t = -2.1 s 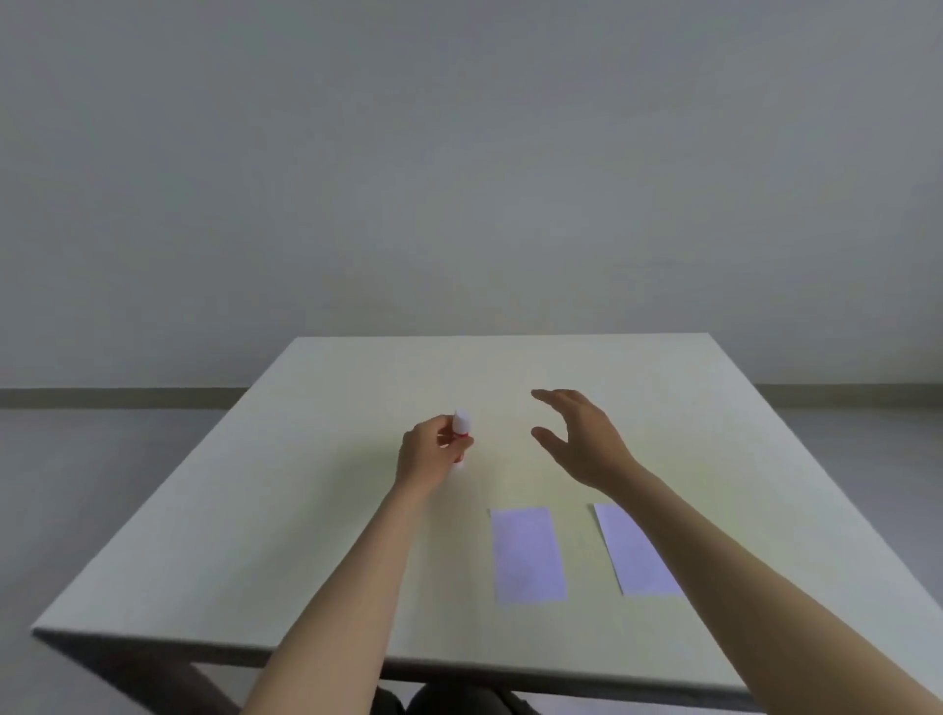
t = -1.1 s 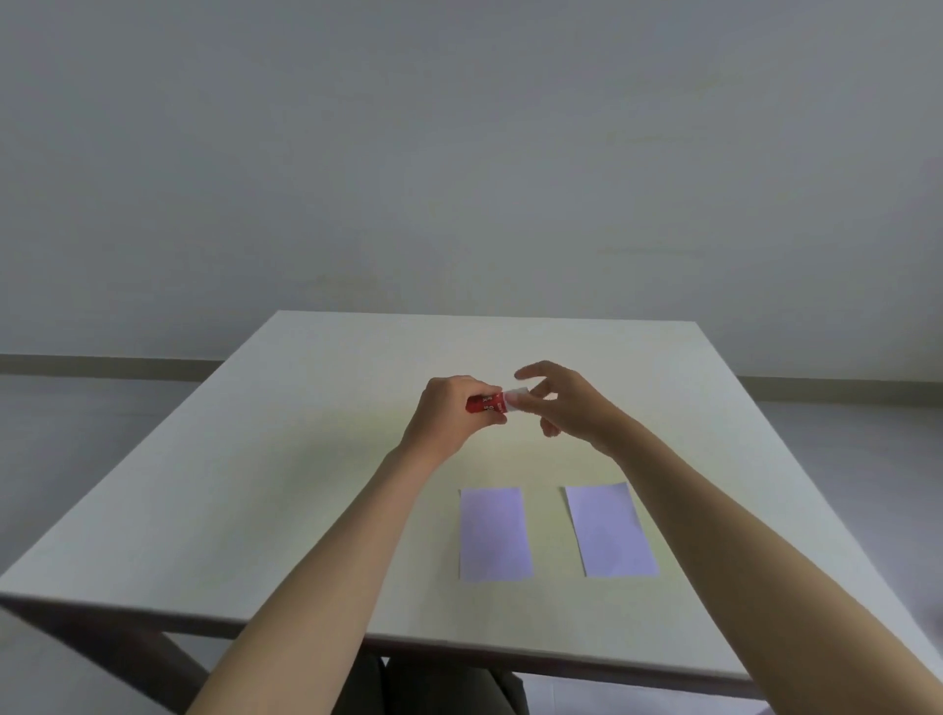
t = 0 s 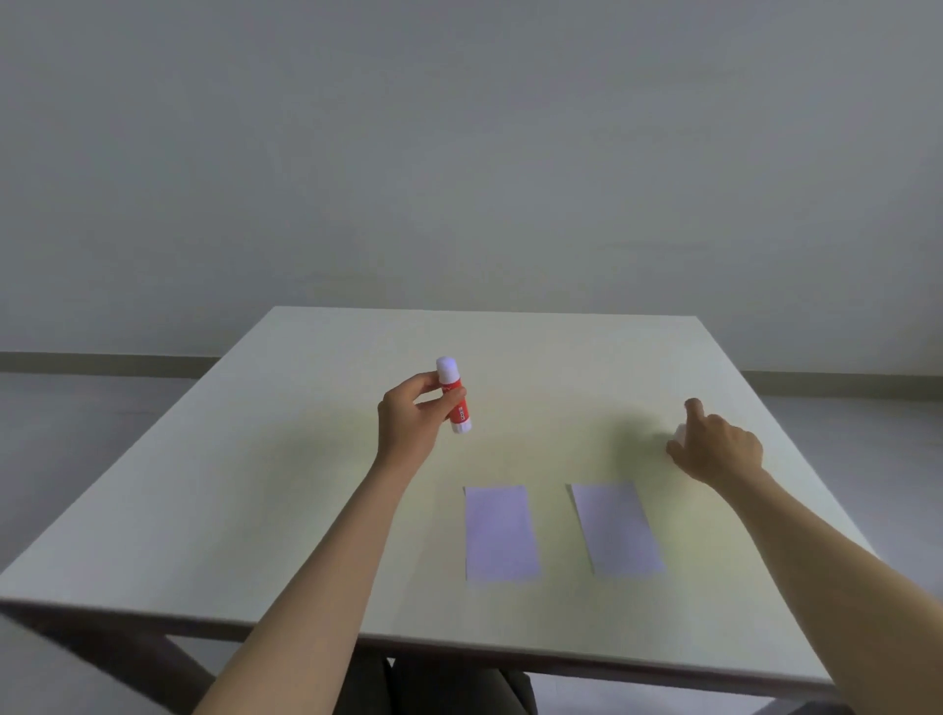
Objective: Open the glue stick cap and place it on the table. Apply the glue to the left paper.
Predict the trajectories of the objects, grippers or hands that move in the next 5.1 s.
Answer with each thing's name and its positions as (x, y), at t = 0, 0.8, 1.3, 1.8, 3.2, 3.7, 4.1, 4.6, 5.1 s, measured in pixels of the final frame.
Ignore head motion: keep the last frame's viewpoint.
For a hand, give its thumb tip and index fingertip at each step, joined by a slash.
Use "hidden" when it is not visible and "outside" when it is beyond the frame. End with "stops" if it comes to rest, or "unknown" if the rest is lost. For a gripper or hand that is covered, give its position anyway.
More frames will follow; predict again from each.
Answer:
red and white glue stick: (454, 395) (467, 401) (484, 419) (467, 401) (543, 438) (524, 443) (487, 447) (500, 444) (539, 441)
left hand: (459, 387)/(456, 380) (460, 377)/(475, 385) (477, 377)/(490, 390) (460, 376)/(484, 382) (481, 559)/(479, 478) (476, 547)/(471, 465) (477, 548)/(477, 460) (475, 547)/(468, 462) (475, 551)/(470, 465)
right hand: (683, 432)/(695, 415) (464, 414)/(464, 392) (489, 399)/(468, 429) (474, 428)/(498, 418) (533, 439)/(536, 437) (515, 437)/(517, 448) (481, 442)/(486, 457) (492, 445)/(500, 455) (531, 434)/(534, 451)

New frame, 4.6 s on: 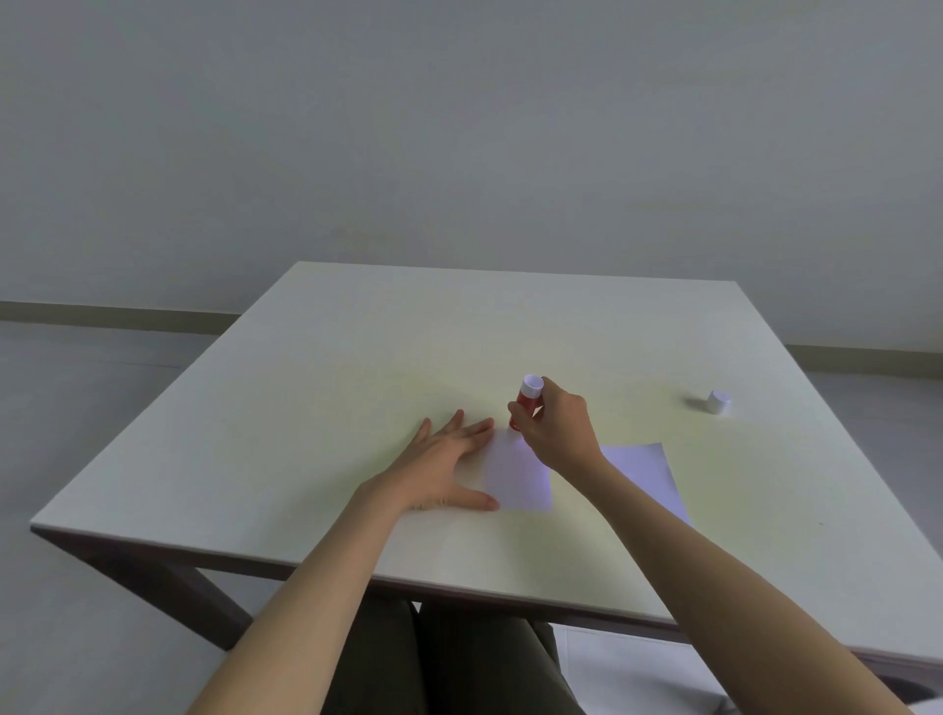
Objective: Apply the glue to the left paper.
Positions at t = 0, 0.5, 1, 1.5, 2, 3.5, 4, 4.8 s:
red and white glue stick: (526, 402) (567, 401) (506, 414) (506, 458) (559, 446) (548, 425) (552, 457) (598, 438)
left hand: (498, 502)/(492, 419) (498, 506)/(494, 423) (498, 503)/(497, 424) (498, 503)/(497, 420) (497, 505)/(493, 421) (496, 504)/(492, 421) (498, 507)/(493, 422) (528, 453)/(517, 398)
right hand: (518, 403)/(526, 413) (559, 394)/(561, 410) (498, 411)/(506, 421) (495, 454)/(502, 468) (548, 443)/(560, 457) (539, 424)/(549, 430) (542, 458)/(555, 467) (604, 425)/(596, 435)

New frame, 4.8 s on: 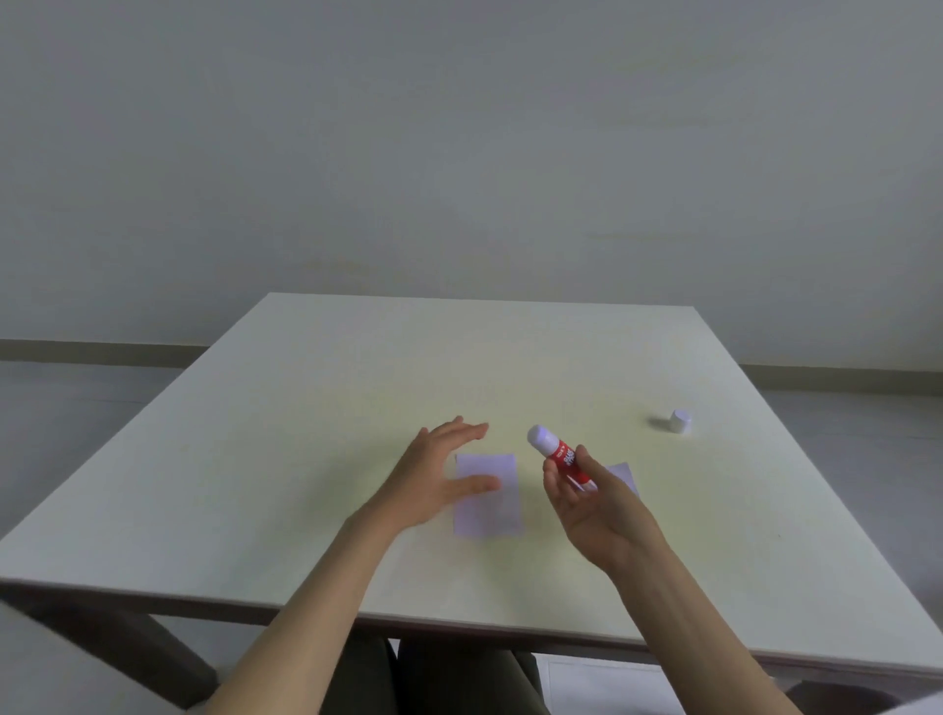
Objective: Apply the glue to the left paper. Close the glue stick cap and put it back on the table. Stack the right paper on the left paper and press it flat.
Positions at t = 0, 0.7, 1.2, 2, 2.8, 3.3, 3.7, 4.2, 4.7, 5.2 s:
red and white glue stick: (564, 460) (460, 424) (466, 424) (465, 437) (466, 435) (473, 441) (425, 385) (410, 398) stops
white glue stick cap: (679, 420) (679, 420) (566, 387) (505, 403) (499, 419) (503, 430) (419, 362) (404, 377) stops
lavender paper sheet: (623, 478) (623, 478) (623, 478) (623, 478) (623, 478) (623, 478) (623, 478) (623, 478) (598, 483) (531, 430)
left hand: (497, 477)/(486, 423) (467, 427)/(470, 416) (472, 428)/(477, 413) (486, 436)/(488, 401) (489, 441)/(494, 414) (495, 452)/(500, 425) (427, 381)/(428, 391) (404, 373)/(409, 410) (420, 397)/(402, 374) (501, 440)/(501, 438)
right hand: (570, 447)/(561, 457) (660, 425)/(663, 406) (566, 389)/(558, 383) (503, 403)/(485, 383) (495, 411)/(505, 425) (495, 403)/(520, 437) (565, 412)/(574, 394) (618, 471)/(621, 454) (627, 465)/(625, 468) (572, 409)/(571, 411)

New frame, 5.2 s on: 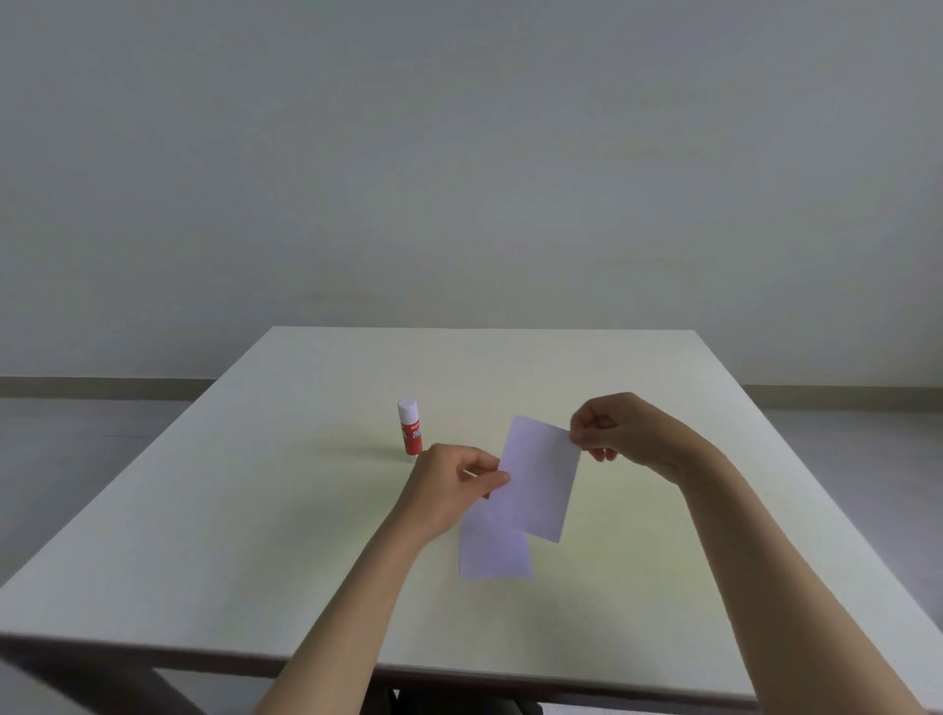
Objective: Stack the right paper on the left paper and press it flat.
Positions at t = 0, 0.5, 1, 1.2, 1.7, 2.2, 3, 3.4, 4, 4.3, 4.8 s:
lavender paper sheet: (535, 478) (484, 489) (490, 505) (491, 514) (493, 528) (491, 531) (483, 533) stops
left hand: (506, 476)/(506, 473) (458, 492)/(452, 490) (457, 505)/(459, 510) (458, 513)/(459, 519) (459, 524)/(458, 536) (456, 533)/(452, 541) (481, 562)/(473, 495) (479, 562)/(475, 492) (480, 563)/(472, 486) stops
right hand: (577, 442)/(576, 444) (526, 495)/(527, 505) (527, 506)/(528, 512) (531, 515)/(527, 523) (534, 522)/(533, 530) (534, 534)/(537, 535) (544, 668)/(524, 645) (531, 542)/(513, 516) (544, 606)/(525, 630) (522, 538)/(509, 531) (521, 602)/(506, 632)

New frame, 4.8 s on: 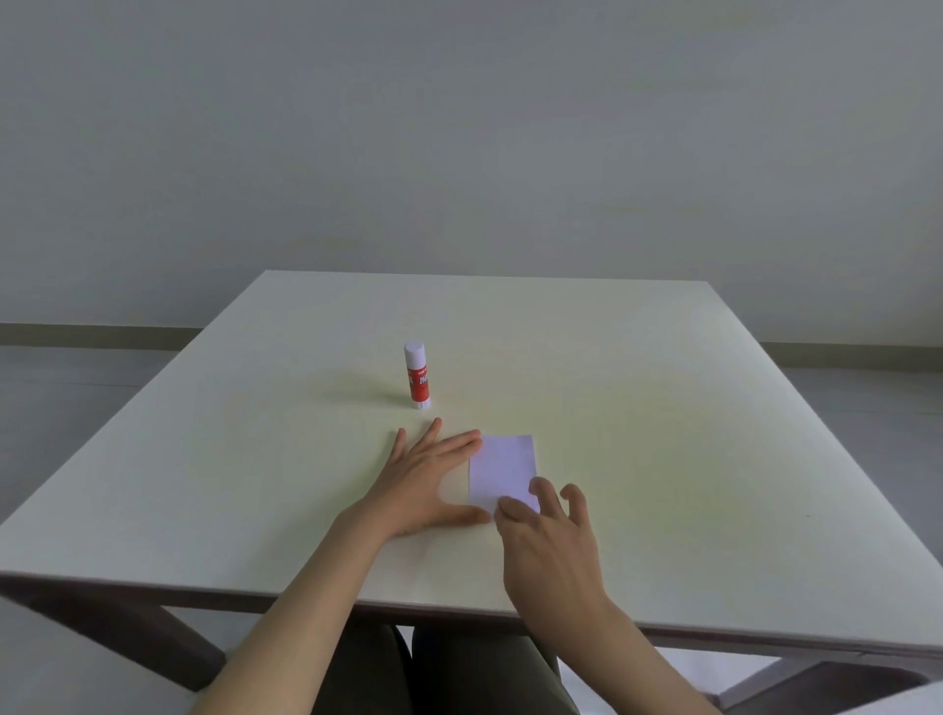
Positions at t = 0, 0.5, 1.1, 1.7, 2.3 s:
right hand: (537, 545)/(519, 573) (505, 481)/(495, 470) (498, 480)/(481, 461) (571, 528)/(532, 511) (558, 463)/(528, 451)

